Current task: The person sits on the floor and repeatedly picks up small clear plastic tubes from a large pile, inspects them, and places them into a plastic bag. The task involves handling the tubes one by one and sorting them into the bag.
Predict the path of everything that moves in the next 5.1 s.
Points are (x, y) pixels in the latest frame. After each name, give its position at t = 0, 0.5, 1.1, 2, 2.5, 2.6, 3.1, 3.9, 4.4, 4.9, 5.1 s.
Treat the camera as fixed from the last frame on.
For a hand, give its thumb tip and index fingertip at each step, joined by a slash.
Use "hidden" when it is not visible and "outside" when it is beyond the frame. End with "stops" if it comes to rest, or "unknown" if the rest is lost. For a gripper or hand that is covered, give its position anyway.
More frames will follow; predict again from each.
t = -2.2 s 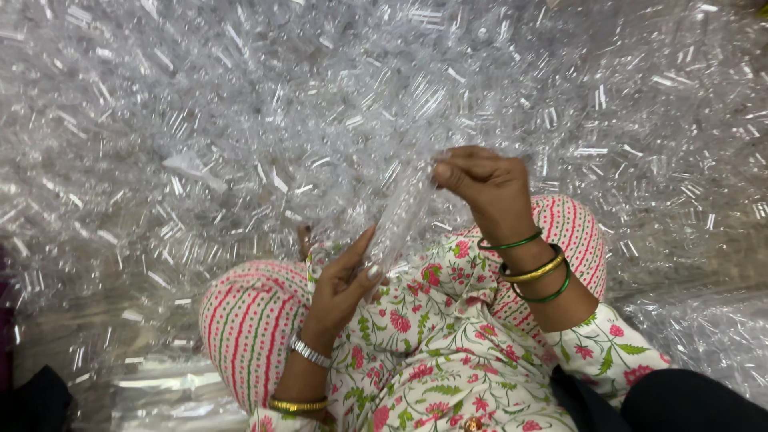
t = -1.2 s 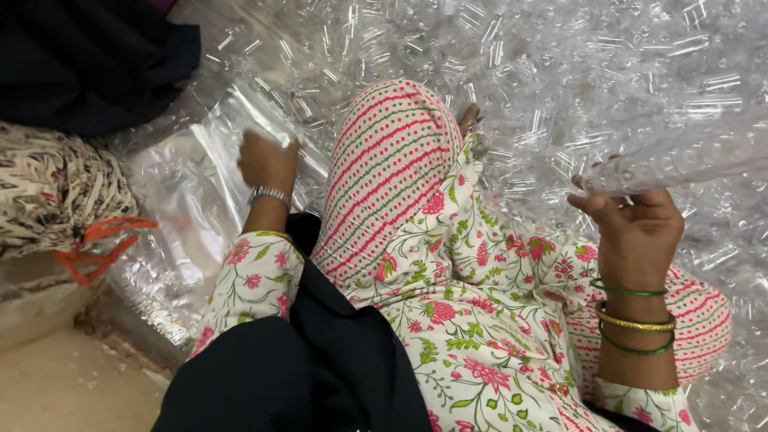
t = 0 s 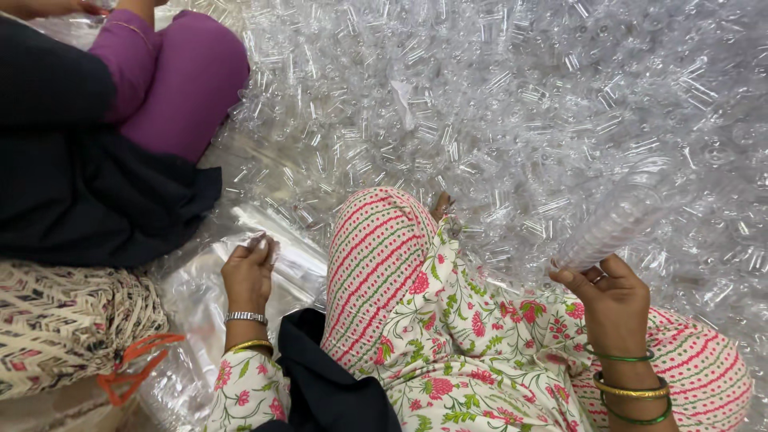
stack of clear plastic tubes: (614, 226) (627, 220) (658, 214) (729, 251) (700, 227) (706, 226) (685, 249) (652, 188) (583, 225) (590, 215) (625, 212)
clear plastic bag: (246, 264) (216, 248) (469, 170) (478, 176) (497, 164) (504, 160) (522, 164) (493, 190) (498, 168) (506, 178) (496, 180)
left hand: (265, 238)/(261, 241) (157, 212)/(165, 222) (527, 266)/(513, 259) (368, 249)/(363, 248) (365, 233)/(359, 236) (358, 212)/(353, 217) (583, 271)/(583, 245) (459, 257)/(464, 243) (557, 277)/(560, 267) (482, 201)/(478, 198) (510, 281)/(511, 280)
right hand: (563, 273)/(569, 261) (573, 273)/(580, 256) (566, 300)/(569, 276) (621, 304)/(631, 283) (614, 297)/(621, 268) (622, 295)/(621, 265) (581, 335)/(573, 290) (591, 288)/(589, 250) (567, 337)/(577, 276) (558, 305)/(577, 263) (574, 309)/(601, 263)

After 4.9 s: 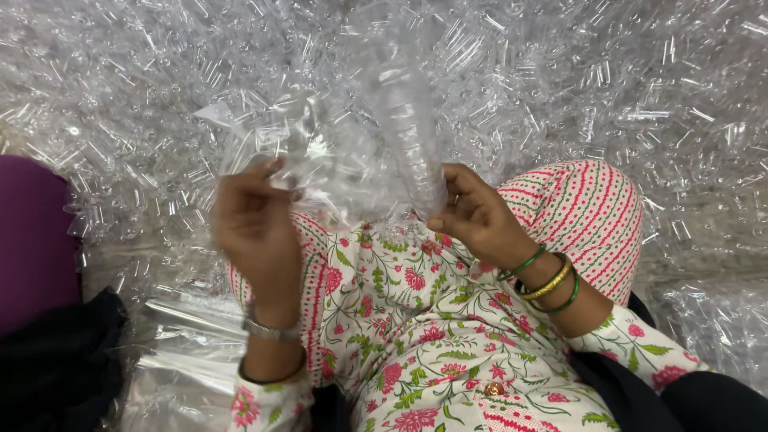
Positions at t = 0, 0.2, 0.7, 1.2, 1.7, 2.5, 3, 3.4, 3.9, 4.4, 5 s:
stack of clear plastic tubes: (410, 132) (423, 117) (411, 138) (352, 136) (265, 189) (260, 154) stops
clear plastic bag: (306, 150) (308, 153) (305, 142) (306, 139) (256, 180) (257, 181) (256, 166) stops
stack of clear plastic tubes: hidden hidden hidden hidden hidden hidden (397, 187) (342, 205) (360, 209) (384, 219) (401, 218)
left hand: (292, 187)/(278, 189) (385, 228)/(387, 226) (293, 178)/(272, 99) (380, 245)/(405, 151) (348, 290)/(359, 196) (286, 278)/(271, 221) (402, 205)/(378, 163) (346, 212)/(337, 181) (373, 212)/(371, 174) (396, 228)/(388, 202) (421, 232)/(392, 201)
right hand: (430, 224)/(426, 179) (433, 223)/(431, 171) (453, 221)/(454, 174) (415, 182)/(398, 166) (313, 243)/(300, 185) (412, 165)/(386, 153) (418, 184)/(394, 165) (392, 178)/(384, 152) (426, 148)/(408, 121) (419, 205)/(417, 189) (429, 189)/(439, 143)

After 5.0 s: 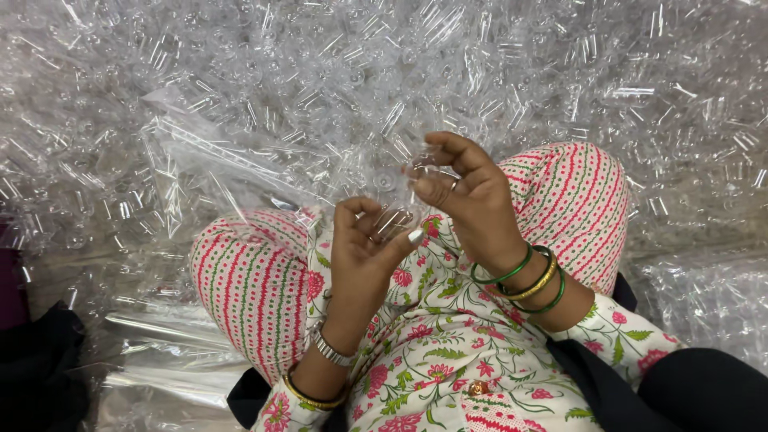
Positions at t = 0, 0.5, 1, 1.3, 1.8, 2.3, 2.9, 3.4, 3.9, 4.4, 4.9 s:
stack of clear plastic tubes: (390, 218) (399, 222) (402, 241) (407, 233) (404, 237) (417, 230) (412, 244) (403, 246) (409, 231) (407, 242) (409, 238)
left hand: (412, 234)/(378, 201) (408, 224)/(397, 191) (391, 218)/(403, 210) (395, 215)/(395, 190) (386, 219)/(404, 200) (414, 228)/(409, 193) (403, 224)/(420, 217) (390, 221)/(405, 204) (403, 225)/(407, 192) (405, 232)/(417, 218) (410, 234)/(416, 217)
right hand: (419, 188)/(428, 136) (416, 195)/(424, 157) (454, 134)/(467, 103) (441, 200)/(418, 138) (409, 171)/(412, 147) (443, 182)/(429, 175) (452, 177)/(459, 173) (432, 163)/(433, 129) (442, 196)/(425, 169) (423, 185)/(426, 177) (431, 159)/(423, 146)

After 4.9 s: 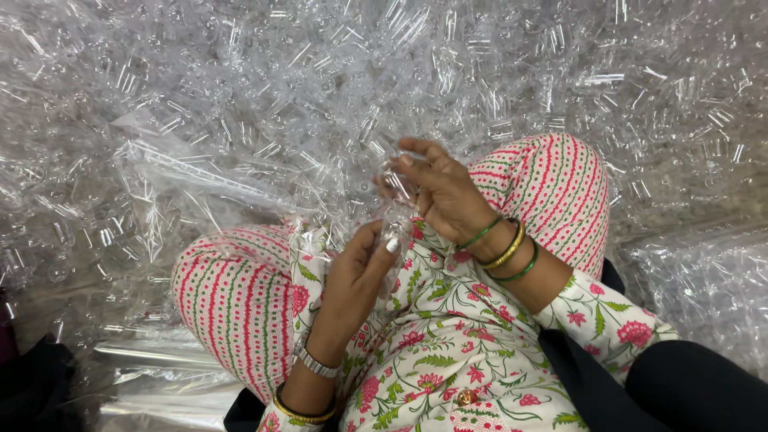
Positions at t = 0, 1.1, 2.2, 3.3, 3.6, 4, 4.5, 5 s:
stack of clear plastic tubes: (391, 246) (328, 220) (378, 231) (387, 224) (378, 221) (380, 218) (385, 225) (387, 203)
left hand: (391, 241)/(397, 224) (310, 224)/(315, 191) (359, 242)/(359, 199) (370, 247)/(368, 201) (355, 251)/(353, 204) (356, 248)/(355, 203) (357, 260)/(356, 214) (363, 265)/(357, 215)
right hand: (407, 165)/(397, 151) (343, 124)/(327, 81) (421, 120)/(400, 94) (448, 108)/(415, 109) (413, 107)/(417, 101) (439, 107)/(425, 93) (424, 149)/(412, 139) (428, 151)/(414, 133)

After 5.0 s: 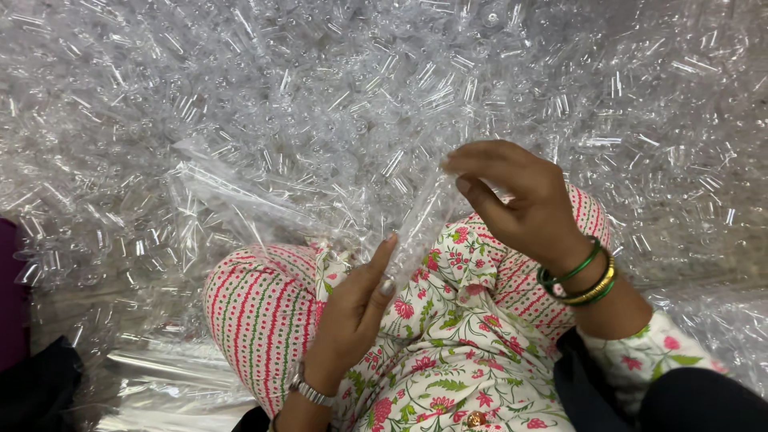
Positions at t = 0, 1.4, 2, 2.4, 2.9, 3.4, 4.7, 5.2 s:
clear plastic bag: (242, 212) (261, 202) (262, 202) (247, 202) (231, 206) (246, 214) (254, 206) (254, 206)
stack of clear plastic tubes: (420, 226) (486, 211) (445, 203) (397, 218) (266, 211) hidden hidden hidden
stack of clear plastic tubes: hidden hidden hidden hidden hidden hidden (376, 206) (359, 231)
left hand: (391, 283)/(389, 237) (381, 260)/(369, 235) (331, 268)/(336, 252) (310, 260)/(302, 213) (333, 256)/(330, 207) (227, 305)/(239, 275) (381, 223)/(357, 186) (364, 232)/(361, 215)
right hand: (462, 182)/(452, 166) (499, 226)/(489, 189) (482, 215)/(472, 179) (451, 222)/(446, 184) (297, 236)/(288, 216) (394, 203)/(389, 192) (400, 199)/(374, 174) (409, 174)/(391, 159)

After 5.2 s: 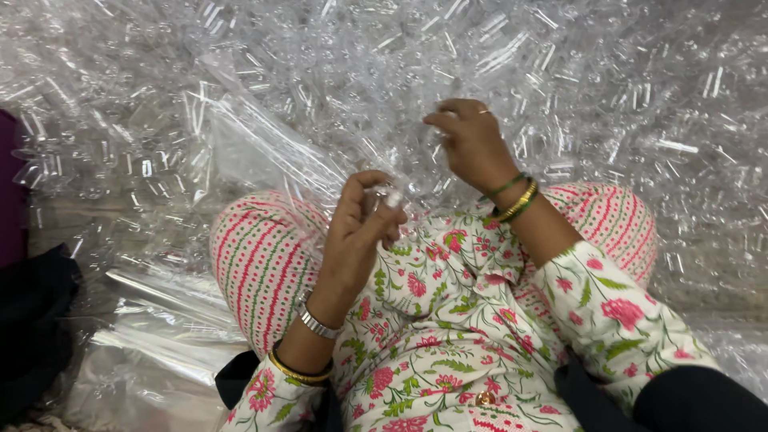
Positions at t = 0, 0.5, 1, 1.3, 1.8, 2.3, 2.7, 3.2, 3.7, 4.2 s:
stack of clear plastic tubes: (384, 200) (386, 213) (417, 218) (417, 225) (403, 232) (425, 235) (417, 211) (424, 227) (418, 245) (412, 249)
left hand: (390, 202)/(389, 182) (383, 207)/(381, 183) (399, 221)/(413, 193) (393, 213)/(417, 194) (378, 219)/(418, 210) (437, 241)/(439, 231) (420, 231)/(412, 198) (416, 233)/(432, 224) (389, 223)/(445, 239) (387, 221)/(442, 242)
right hand: (444, 143)/(428, 123) (426, 196)/(411, 165) (478, 157)/(466, 122) (457, 180)/(442, 142) (413, 193)/(407, 173) (472, 175)/(456, 143) (441, 216)/(429, 173) (464, 177)/(446, 158) (457, 189)/(432, 175) (455, 172)/(439, 185)

